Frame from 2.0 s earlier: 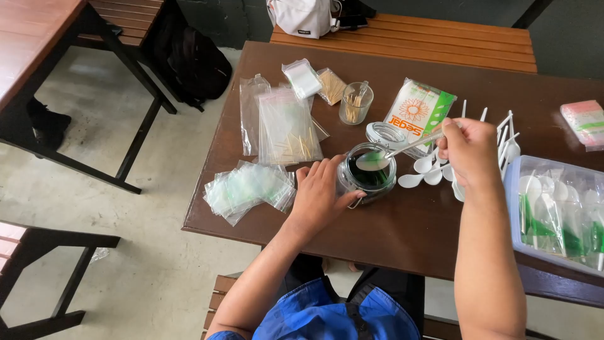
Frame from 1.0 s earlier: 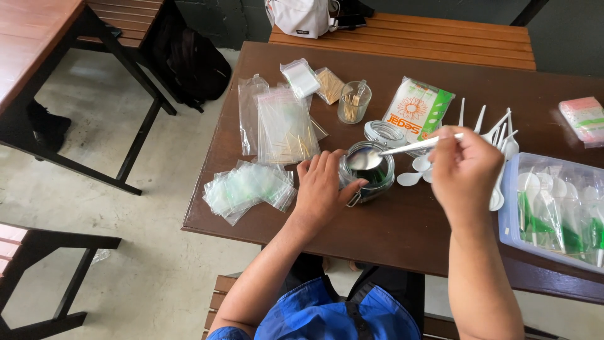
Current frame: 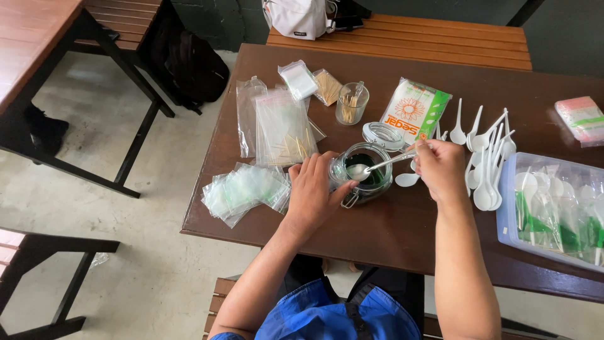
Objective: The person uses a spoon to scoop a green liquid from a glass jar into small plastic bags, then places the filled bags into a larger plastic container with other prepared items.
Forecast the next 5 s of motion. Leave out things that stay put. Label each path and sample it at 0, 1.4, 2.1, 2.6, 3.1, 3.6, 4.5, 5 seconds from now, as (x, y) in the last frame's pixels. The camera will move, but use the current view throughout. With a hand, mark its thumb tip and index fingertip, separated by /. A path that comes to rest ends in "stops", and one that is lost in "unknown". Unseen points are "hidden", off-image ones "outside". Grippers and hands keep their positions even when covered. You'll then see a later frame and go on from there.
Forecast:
metal spoon: (385, 163) (376, 164) (385, 159) (378, 175) (387, 164) (399, 151) (375, 162) (401, 150)
small zip bag with green liquid: (337, 175) (345, 180) (311, 174) (329, 169) (331, 170) (338, 173) (344, 177) (331, 171)
left hand: (357, 187)/(336, 156) (366, 186)/(342, 149) (300, 159)/(333, 137) (349, 178)/(334, 144) (351, 182)/(335, 147) (359, 185)/(340, 152) (363, 185)/(343, 150) (351, 181)/(332, 149)
right hand: (420, 144)/(412, 145) (404, 150)/(396, 158) (408, 137)/(407, 140) (386, 161)/(386, 162) (423, 144)/(420, 146) (443, 126)/(440, 127) (403, 143)/(397, 154) (438, 131)/(433, 135)

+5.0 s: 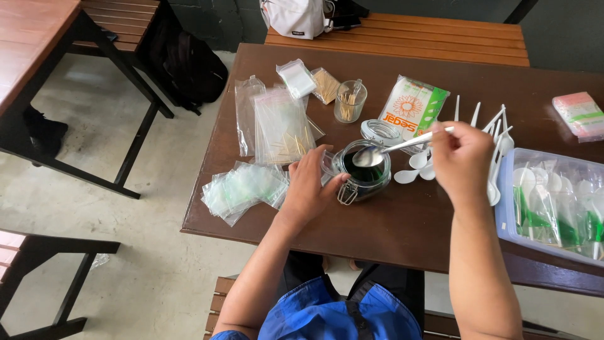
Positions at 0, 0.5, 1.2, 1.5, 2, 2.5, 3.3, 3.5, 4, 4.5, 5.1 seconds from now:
metal spoon: (398, 146) (369, 166) (391, 152) (396, 144) (391, 133) (395, 138) (375, 168) (376, 163) (387, 153) (392, 144) (388, 139)
small zip bag with green liquid: (329, 168) (326, 166) (334, 169) (339, 169) (345, 167) (339, 169) (338, 168) (336, 168) (335, 170) (336, 169) (346, 168)
left hand: (349, 178)/(330, 147) (347, 174)/(328, 144) (354, 179)/(334, 147) (358, 181)/(339, 149) (361, 181)/(341, 147) (359, 177)/(337, 150) (355, 178)/(334, 147) (354, 178)/(333, 146) (354, 181)/(334, 150) (355, 182)/(333, 151) (362, 178)/(339, 144)
right hand: (436, 127)/(431, 131) (379, 151)/(377, 152) (423, 127)/(420, 130) (430, 118)/(426, 121) (422, 103)/(417, 121) (435, 110)/(428, 135) (383, 153)/(384, 158) (391, 145)/(388, 151) (420, 129)/(414, 139) (428, 119)/(421, 130) (422, 111)/(415, 132)

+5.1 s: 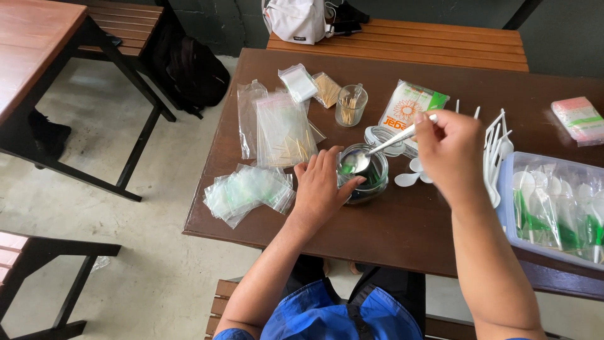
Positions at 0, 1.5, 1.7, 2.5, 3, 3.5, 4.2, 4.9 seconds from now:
metal spoon: (388, 143) (373, 167) (380, 161) (395, 143) (379, 152) (403, 144) (380, 165) (381, 166)
small zip bag with green liquid: (346, 171) (309, 169) (316, 169) (338, 174) (345, 176) (336, 171) (315, 165) (330, 162)
left hand: (362, 181)/(340, 148) (293, 153)/(328, 134) (321, 162)/(336, 143) (355, 185)/(338, 157) (362, 183)/(340, 151) (353, 179)/(335, 156) (326, 163)/(320, 140) (341, 164)/(333, 140)
right hand: (421, 115)/(414, 136) (383, 151)/(381, 158) (405, 140)/(400, 152) (429, 114)/(424, 125) (408, 134)/(403, 141) (448, 120)/(436, 134) (391, 149)/(390, 153) (389, 155)/(386, 158)

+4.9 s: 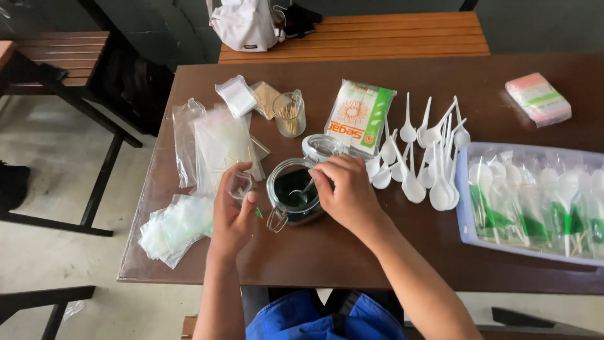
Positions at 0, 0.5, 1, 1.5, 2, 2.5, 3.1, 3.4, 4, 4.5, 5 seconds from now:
metal spoon: (309, 185) (301, 191) (315, 178) (322, 171) (328, 151) (268, 182) (301, 181) (296, 192) (325, 164) (321, 148) (268, 181)
small zip bag with green liquid: (243, 191) (242, 202) (239, 202) (247, 204) (259, 199) (269, 197) (244, 194) (230, 193) (252, 202) (263, 199) (269, 196)
left hand: (252, 192)/(247, 163) (263, 207)/(246, 175) (259, 208)/(244, 176) (268, 210)/(250, 179) (278, 205)/(259, 179) (288, 200)/(265, 173) (262, 197)/(252, 168) (235, 192)/(240, 163) (271, 207)/(258, 176) (282, 203)/(266, 178) (286, 201)/(266, 173)
right hand: (314, 171)/(313, 175) (307, 173)/(306, 179) (335, 147)/(333, 163) (348, 142)/(346, 144) (360, 111)/(356, 121) (286, 153)/(301, 176) (307, 160)/(307, 167) (303, 169)/(306, 181) (350, 134)/(346, 148) (348, 105)/(344, 120) (284, 156)/(292, 175)

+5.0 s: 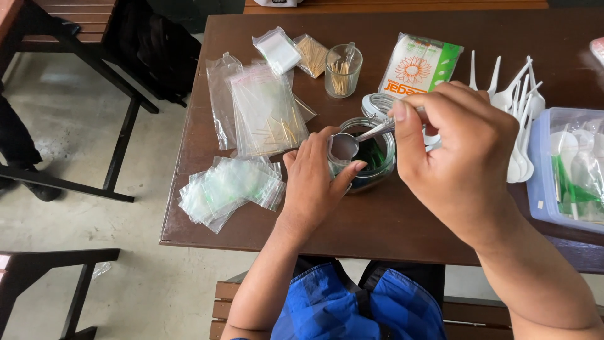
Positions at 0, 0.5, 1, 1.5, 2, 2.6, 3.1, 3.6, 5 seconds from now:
metal spoon: (375, 131) (407, 123) (388, 148) (368, 155) (388, 130) (394, 104) (374, 127) (363, 148) hidden
small zip bag with green liquid: (339, 157) (304, 159) (290, 178) (315, 159) (326, 162) (333, 157) (336, 158) (324, 101) (428, 80)
left hand: (362, 162)/(335, 131) (306, 159)/(324, 128) (237, 158)/(320, 144) (334, 166)/(321, 133) (350, 172)/(329, 137) (355, 165)/(328, 135) (360, 163)/(328, 135) (316, 84)/(322, 99) (441, 55)/(438, 71)
right hand: (404, 98)/(408, 124) (456, 82)/(445, 99) (422, 114)/(415, 130) (378, 134)/(374, 138) (429, 94)/(421, 103) (433, 51)/(425, 77) (410, 83)/(413, 115) (364, 125)/(373, 138) (470, 58)/(459, 73)

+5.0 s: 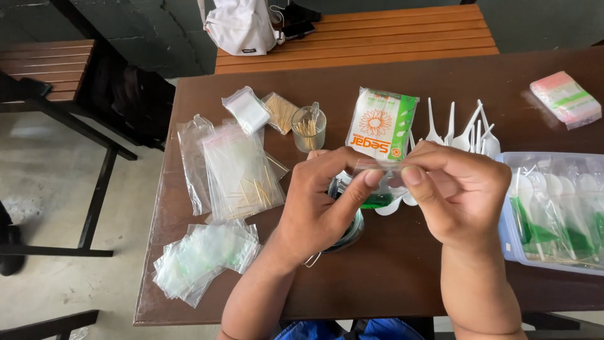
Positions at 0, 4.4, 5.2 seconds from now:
small zip bag with green liquid: (373, 186) (476, 165) (556, 273)
long clear plastic bag with toothpick: hidden (237, 171) (416, 286)
left hand: (378, 174)/(380, 179) (222, 161)/(204, 160) (429, 267)/(419, 266)
right hand: (407, 167)/(402, 173) (511, 147)/(492, 151) outside/(578, 271)

